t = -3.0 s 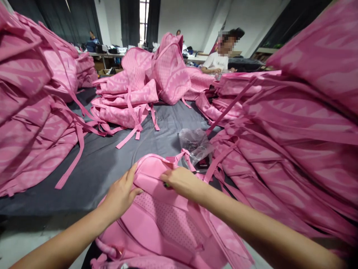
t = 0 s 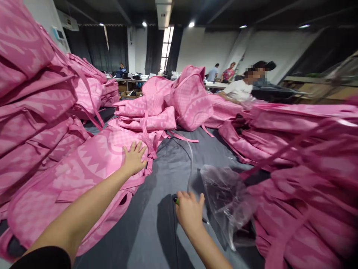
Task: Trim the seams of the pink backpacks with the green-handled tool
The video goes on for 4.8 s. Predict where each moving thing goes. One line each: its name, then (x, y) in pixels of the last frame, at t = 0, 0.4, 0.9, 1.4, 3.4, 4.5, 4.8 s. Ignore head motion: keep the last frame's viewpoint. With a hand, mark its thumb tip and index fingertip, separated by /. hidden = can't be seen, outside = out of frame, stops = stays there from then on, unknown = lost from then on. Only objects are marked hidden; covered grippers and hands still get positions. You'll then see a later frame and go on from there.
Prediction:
green-handled trimming tool: (177, 200) (134, 182) (120, 178) hidden hidden hidden hidden
pink patterned backpack: (84, 187) (83, 200) (61, 204) (63, 191) (80, 167) stops
pink patterned backpack: (140, 107) (140, 107) (140, 107) (140, 107) (141, 104) outside outside
small stack of pink backpacks: (145, 124) (145, 124) (145, 124) (137, 127) (173, 143) stops
left hand: (146, 160)/(146, 148) (132, 159)/(131, 146) (119, 156)/(118, 143) (114, 157)/(112, 145) (146, 93)/(136, 93) (79, 211)/(97, 186) outside
right hand: (178, 203)/(174, 195) (124, 180)/(129, 168) (110, 179)/(114, 164) (136, 136)/(136, 136) unknown

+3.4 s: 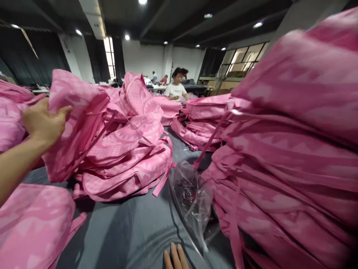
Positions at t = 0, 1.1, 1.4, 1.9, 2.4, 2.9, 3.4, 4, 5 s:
pink patterned backpack: (76, 123) outside outside outside outside outside outside outside outside

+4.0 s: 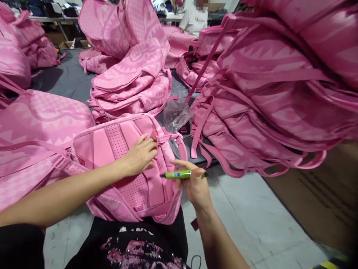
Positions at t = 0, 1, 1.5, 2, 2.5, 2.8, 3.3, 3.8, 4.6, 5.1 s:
green-handled trimming tool: (182, 175) (178, 165) (176, 164) (178, 161) (178, 164) (216, 155) (159, 172) (155, 174) (155, 162) (159, 156)
pink patterned backpack: (129, 170) (126, 163) (128, 170) (132, 174) (131, 181) (133, 198) (137, 193) (140, 184) (140, 176) (141, 173)
left hand: (156, 162)/(155, 156) (158, 165)/(156, 160) (158, 162)/(156, 161) (158, 161)/(156, 159) (148, 158)/(141, 149) (150, 171)/(135, 165) (133, 155)/(131, 159) (143, 142)/(156, 124) (146, 147)/(155, 123) (143, 141)/(153, 124)
right hand: (201, 168)/(171, 163) (165, 161)/(166, 160) (165, 161)/(165, 160) (165, 160)/(166, 160) (167, 160)/(167, 159) (195, 148)/(190, 145) (149, 166)/(149, 153) (149, 168)/(146, 160) (148, 162)/(144, 154) (151, 153)/(149, 151)

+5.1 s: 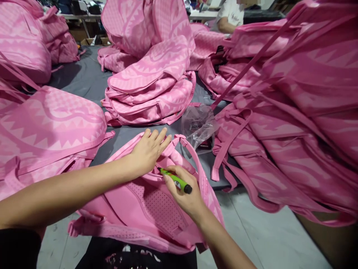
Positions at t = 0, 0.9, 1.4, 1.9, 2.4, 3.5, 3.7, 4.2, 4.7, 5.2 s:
green-handled trimming tool: (176, 181) (172, 179) (179, 177) (173, 174) (171, 175) (162, 180) (149, 183) (150, 181) (143, 174) (141, 172)
pink patterned backpack: (151, 196) (149, 190) (151, 191) (150, 188) (150, 189) (149, 198) (144, 205) (148, 205) (150, 201) (148, 196)
left hand: (156, 156)/(171, 137) (160, 158)/(179, 137) (165, 155)/(186, 141) (164, 152)/(184, 139) (165, 152)/(184, 139) (138, 160)/(162, 131) (123, 163)/(150, 133) (118, 155)/(145, 134) (121, 153)/(143, 131) (123, 152)/(145, 131)
right hand: (166, 175)/(164, 171) (164, 176)/(162, 171) (172, 175)/(166, 170) (167, 173)/(163, 167) (164, 173)/(163, 168) (155, 176)/(150, 168) (142, 178)/(137, 170) (142, 178)/(138, 171) (134, 173)/(133, 166) (133, 167)/(133, 163)

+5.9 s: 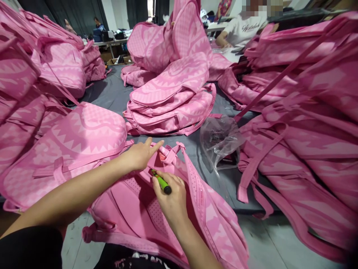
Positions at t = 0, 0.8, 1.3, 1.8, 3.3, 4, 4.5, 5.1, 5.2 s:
green-handled trimming tool: (162, 182) (243, 182) (217, 161) (249, 170) (159, 174) (148, 163) (171, 182) (167, 169) (166, 170)
pink patterned backpack: (162, 209) (158, 196) (162, 195) (162, 202) (154, 210) (153, 206) (154, 208) (162, 211) (162, 211)
left hand: (140, 158)/(162, 141) (138, 156)/(158, 141) (138, 157)/(157, 141) (149, 156)/(160, 138) (137, 170)/(133, 156) (137, 172)/(131, 158) (139, 174)/(132, 159) (157, 180)/(156, 166) (159, 182)/(157, 167)
right hand: (153, 176)/(151, 171) (228, 168)/(222, 155) (214, 160)/(218, 159) (247, 170)/(235, 157) (163, 176)/(161, 177) (142, 167)/(141, 166) (174, 178)/(169, 179) (169, 170)/(162, 175) (171, 173)/(163, 176)

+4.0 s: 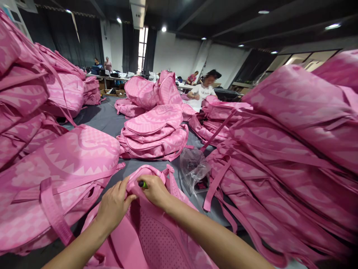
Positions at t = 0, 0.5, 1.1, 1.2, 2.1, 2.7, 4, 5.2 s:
green-handled trimming tool: (143, 184) (163, 203) (160, 190) (159, 192) (173, 194) (172, 184) (203, 211) (195, 207)
pink patterned backpack: (148, 228) (149, 230) (156, 233) (157, 233) (163, 226) (150, 226) (157, 239) (162, 225)
left hand: (132, 193)/(130, 179) (136, 195)/(131, 180) (151, 202)/(150, 187) (153, 203)/(151, 188) (165, 198)/(162, 195) (160, 194)/(159, 186) (157, 218)/(159, 194) (182, 205)/(183, 204)
right hand: (138, 188)/(137, 188) (165, 198)/(161, 200) (161, 191)/(155, 196) (163, 194)/(156, 197) (173, 197)/(168, 198) (162, 188)/(164, 191) (201, 214)/(195, 208) (192, 211)/(184, 203)

